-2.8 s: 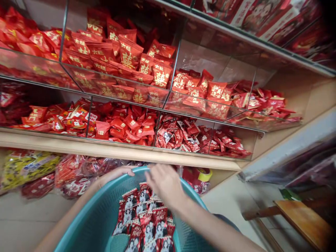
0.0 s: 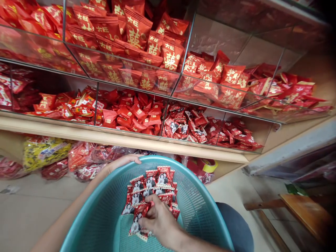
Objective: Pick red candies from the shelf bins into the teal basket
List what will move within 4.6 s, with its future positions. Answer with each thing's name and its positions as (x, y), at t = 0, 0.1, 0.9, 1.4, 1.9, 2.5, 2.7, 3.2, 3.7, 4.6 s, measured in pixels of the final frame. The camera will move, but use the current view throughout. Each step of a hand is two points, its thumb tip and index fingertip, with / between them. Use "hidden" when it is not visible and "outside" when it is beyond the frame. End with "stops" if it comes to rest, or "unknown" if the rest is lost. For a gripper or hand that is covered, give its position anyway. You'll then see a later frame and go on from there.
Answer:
teal plastic basket: (147, 213) (147, 214) (148, 206) (148, 202) (149, 207) (147, 210) (147, 211) (147, 211) (147, 211) hidden
red candy packet with couple picture: hidden hidden hidden hidden (177, 121) (157, 200) (154, 201) (152, 200) (152, 206) (150, 204)
right hand: (135, 223)/(143, 203) (136, 220)/(143, 204) (178, 150)/(174, 148) (173, 127)/(171, 118) (178, 125)/(176, 109) (160, 211)/(160, 197) (157, 211)/(158, 198) (153, 203)/(154, 196) (159, 218)/(151, 194) (179, 152)/(176, 147)

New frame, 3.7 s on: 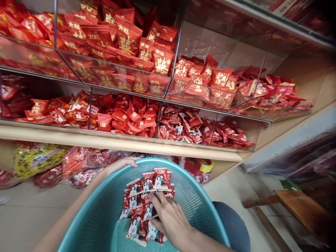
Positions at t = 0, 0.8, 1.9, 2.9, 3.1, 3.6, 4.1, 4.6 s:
teal plastic basket: (144, 214) hidden (146, 204) (146, 208) (146, 209) (147, 210) (145, 211) (144, 211)
red candy packet with couple picture: hidden hidden hidden hidden (172, 131) (181, 124) (144, 179) (143, 181)
right hand: (156, 221)/(148, 197) (174, 154)/(172, 149) (166, 138)/(168, 135) (167, 136)/(171, 135) (169, 132)/(173, 134) (182, 122)/(181, 125) (142, 168)/(144, 171) (139, 170)/(139, 170)

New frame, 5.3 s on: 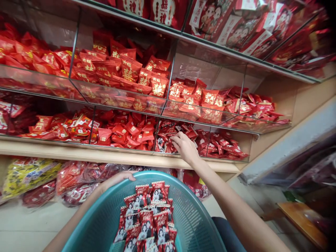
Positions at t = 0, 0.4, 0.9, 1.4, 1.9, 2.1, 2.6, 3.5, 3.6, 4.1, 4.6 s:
teal plastic basket: (144, 224) (144, 225) (143, 230) (142, 233) stops
red candy packet with couple picture: hidden (177, 131) (172, 165) (169, 226) (169, 217) (167, 217) (161, 221) stops
red candy packet with couple picture: hidden hidden hidden hidden hidden hidden hidden hidden (181, 147) (179, 157) (158, 193)
right hand: (173, 142)/(170, 140) (173, 140)/(172, 141) (183, 158)/(182, 160) (174, 213)/(173, 220) (177, 212)/(175, 216) (175, 215)/(173, 218) (168, 235)/(168, 232) (181, 149)/(179, 151) (182, 149)/(180, 152) (185, 155)/(186, 159) (165, 191)/(167, 195)

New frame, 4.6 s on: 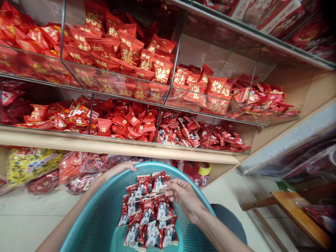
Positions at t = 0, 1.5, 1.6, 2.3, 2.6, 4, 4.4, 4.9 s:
red candy packet with couple picture: hidden (187, 134) (187, 134) (178, 160) (172, 174) (178, 217) (167, 214) (149, 205)
right hand: (167, 181)/(168, 185) (187, 136)/(189, 137) (188, 135)/(189, 137) (191, 173)/(182, 166) (187, 186)/(179, 183) (181, 206)/(170, 207) (167, 218)/(163, 206) (152, 211)/(151, 209)

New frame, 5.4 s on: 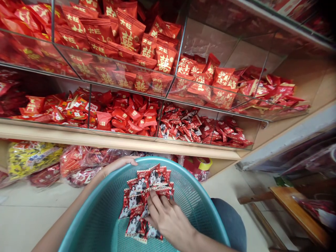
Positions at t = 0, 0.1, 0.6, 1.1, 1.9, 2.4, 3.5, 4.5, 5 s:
red candy packet with couple picture: (149, 201) (149, 201) (149, 200) (155, 205) stops
red candy packet with couple picture: hidden hidden hidden hidden (198, 131) (206, 133) (175, 187) (183, 194) (179, 194)
right hand: (149, 217)/(148, 198) (154, 217)/(149, 199) (154, 211)/(148, 202) (184, 151)/(185, 146) (195, 134)/(196, 132) (202, 133)/(205, 133) (179, 192)/(173, 189) (181, 187)/(186, 190) (183, 190)/(177, 186)

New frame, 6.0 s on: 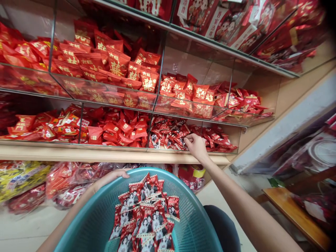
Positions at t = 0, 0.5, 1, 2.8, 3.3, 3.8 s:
red candy packet with couple picture: (186, 140) (183, 132) (177, 181) (178, 225) stops
red candy packet with couple picture: hidden hidden hidden (182, 133) (182, 133) (172, 177)
right hand: (185, 138)/(185, 140) (184, 132)/(188, 137) (183, 172)/(184, 178) (177, 141)/(182, 139) (178, 143)/(182, 137) (173, 185)/(177, 183)

